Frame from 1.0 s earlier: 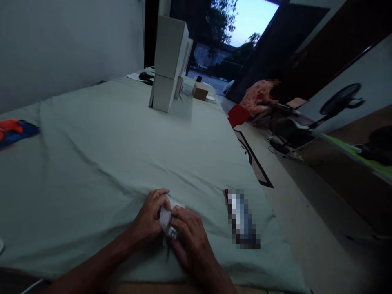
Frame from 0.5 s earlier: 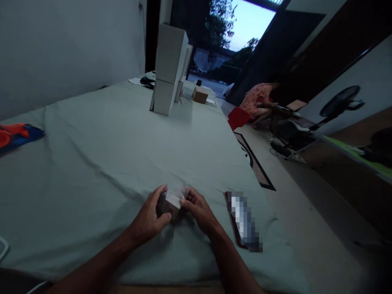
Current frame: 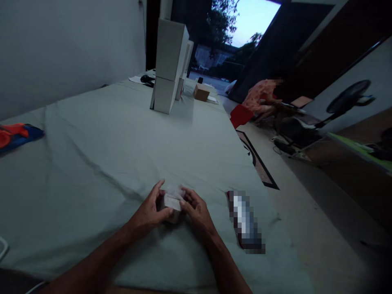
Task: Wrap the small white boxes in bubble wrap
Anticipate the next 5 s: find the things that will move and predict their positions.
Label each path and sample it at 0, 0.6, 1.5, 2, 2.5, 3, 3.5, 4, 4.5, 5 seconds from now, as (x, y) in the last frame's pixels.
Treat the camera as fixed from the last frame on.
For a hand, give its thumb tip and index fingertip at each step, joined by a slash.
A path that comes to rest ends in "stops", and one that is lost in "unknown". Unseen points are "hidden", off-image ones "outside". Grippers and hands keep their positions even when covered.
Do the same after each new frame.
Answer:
clear bubble wrap sheet: (172, 203) (172, 201) (175, 205) (173, 207) (173, 208) (171, 207) (171, 207) (172, 207) (171, 207) (172, 212)
left hand: (170, 208)/(162, 181) (171, 210)/(163, 181) (171, 209)/(168, 184) (171, 205)/(168, 183) (171, 206)/(169, 183) (172, 203)/(171, 183) (170, 203)/(169, 184) (170, 204)/(171, 186) (169, 205)/(170, 187) (162, 203)/(162, 183)
right hand: (182, 199)/(181, 188) (174, 205)/(173, 198) (175, 213)/(180, 188) (179, 204)/(182, 188) (181, 195)/(178, 194) (177, 201)/(173, 203) (176, 212)/(171, 207) (172, 215)/(171, 207) (174, 214)/(173, 202) (190, 207)/(193, 198)

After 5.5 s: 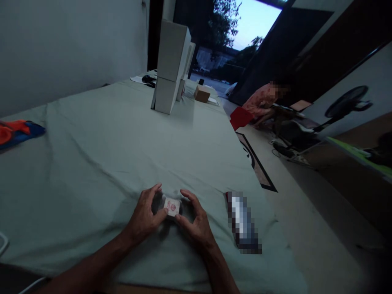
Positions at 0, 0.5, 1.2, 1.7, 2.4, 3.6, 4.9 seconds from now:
small white box with red logo: (171, 207) (171, 209) (176, 211) (176, 212) stops
clear bubble wrap sheet: (171, 208) (170, 210) (175, 203) (178, 206) (182, 204) (176, 201) (173, 216)
left hand: (163, 207)/(161, 185) (168, 213)/(165, 187) (170, 216)/(167, 184) (170, 208)/(173, 195) (164, 199)/(168, 185) (156, 193)/(154, 179) (150, 276)/(160, 274)
right hand: (177, 214)/(181, 193) (190, 197)/(188, 191) (181, 185)/(176, 188) (192, 171)/(190, 168) (198, 184)/(195, 191) (194, 190)/(196, 183) (195, 193)/(199, 180)

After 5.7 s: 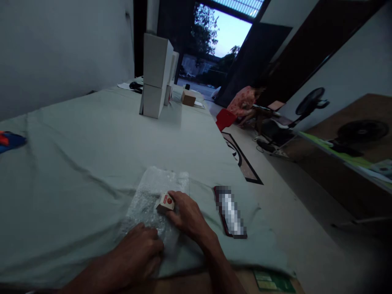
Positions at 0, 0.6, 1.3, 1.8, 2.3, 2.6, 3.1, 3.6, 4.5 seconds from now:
small white box with red logo: (166, 203) (202, 207) (200, 207) (200, 207) (201, 204) (168, 202) (162, 206) (159, 209) (162, 204)
clear bubble wrap sheet: (156, 209) (157, 207) (157, 207) (157, 207) (157, 207) (157, 207) (157, 207) (157, 207) (153, 193)
left hand: (154, 256)/(157, 262) (160, 257)/(161, 254) (156, 219)/(160, 197) (163, 236)/(170, 212) (169, 260)/(174, 223) (169, 259)/(175, 221) (147, 232)/(154, 204) (139, 240)/(150, 208) (155, 212)/(158, 212)
right hand: (171, 211)/(166, 195) (204, 211)/(205, 195) (172, 227)/(165, 211) (173, 226)/(169, 212) (196, 207)/(201, 194) (168, 208)/(168, 193) (164, 214)/(162, 197) (168, 228)/(165, 205) (176, 213)/(174, 214)

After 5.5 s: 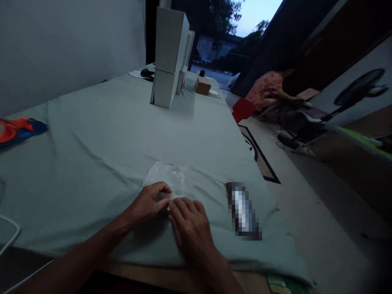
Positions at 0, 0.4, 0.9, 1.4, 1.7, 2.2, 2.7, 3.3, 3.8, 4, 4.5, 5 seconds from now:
clear bubble wrap sheet: (167, 185) (165, 187) (162, 188) (172, 190) (177, 192) (183, 195) (173, 191) (167, 184) (168, 184) (168, 186) (169, 183) (170, 189)
left hand: (169, 198)/(171, 194) (152, 191)/(156, 184) (148, 195)/(143, 198) (166, 189)/(160, 192) (166, 195)/(172, 197) (173, 207)/(179, 205) (172, 208)/(181, 204) (168, 207)/(176, 186) (169, 205)/(177, 194) stops
right hand: (176, 213)/(169, 204) (167, 210)/(165, 200) (167, 207)/(165, 201) (169, 211)/(166, 202) (178, 219)/(171, 214) (193, 206)/(202, 191) (185, 198)/(192, 184) (176, 208)/(178, 188) (183, 205)/(182, 183) (184, 202)/(184, 183) (181, 212)/(180, 183) (181, 186)/(183, 183)

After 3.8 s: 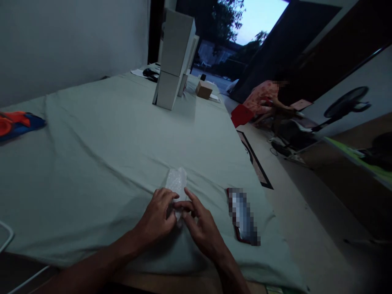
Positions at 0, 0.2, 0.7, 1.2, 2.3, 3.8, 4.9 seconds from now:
clear bubble wrap sheet: (176, 191) (176, 194) (177, 191) (177, 196) (177, 217) (173, 205) (172, 203)
left hand: (172, 210)/(180, 199) (170, 211)/(180, 201) (172, 210)/(179, 200) (170, 212)/(180, 202) (166, 212)/(173, 206) (173, 209)/(173, 184) (170, 201)/(172, 181)
right hand: (187, 211)/(186, 188) (187, 208)/(188, 188) (184, 217)/(184, 188) (184, 191)/(185, 187) (181, 232)/(176, 211) (178, 197)/(175, 198) (177, 195)/(173, 196)

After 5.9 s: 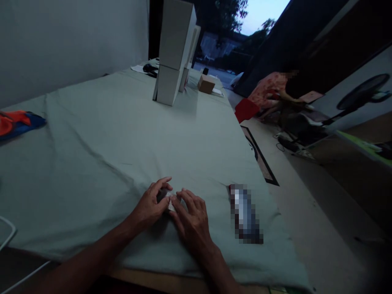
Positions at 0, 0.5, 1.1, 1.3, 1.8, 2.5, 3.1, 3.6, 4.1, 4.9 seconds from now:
small white box with red logo: (171, 203) (172, 204) (170, 204) (174, 204) (173, 195) (174, 202) (173, 204) stops
clear bubble wrap sheet: (169, 201) (171, 203) (168, 202) (172, 203) (169, 193) (169, 198) (171, 199) (175, 192) stops
left hand: (168, 197)/(171, 178) (169, 197)/(172, 180) (168, 197)/(172, 180) (168, 197)/(172, 180) (167, 196)/(160, 171) (170, 197)/(165, 174) (171, 201)/(168, 175) (168, 201)/(165, 174) (169, 195)/(172, 183) (164, 183)/(165, 170)
right hand: (174, 208)/(171, 198) (174, 211)/(173, 200) (177, 208)/(172, 200) (178, 212)/(179, 190) (174, 204)/(178, 182) (178, 194)/(175, 194) (180, 190)/(177, 189) (189, 168)/(188, 174) (192, 173)/(193, 171) (196, 176)/(192, 181)

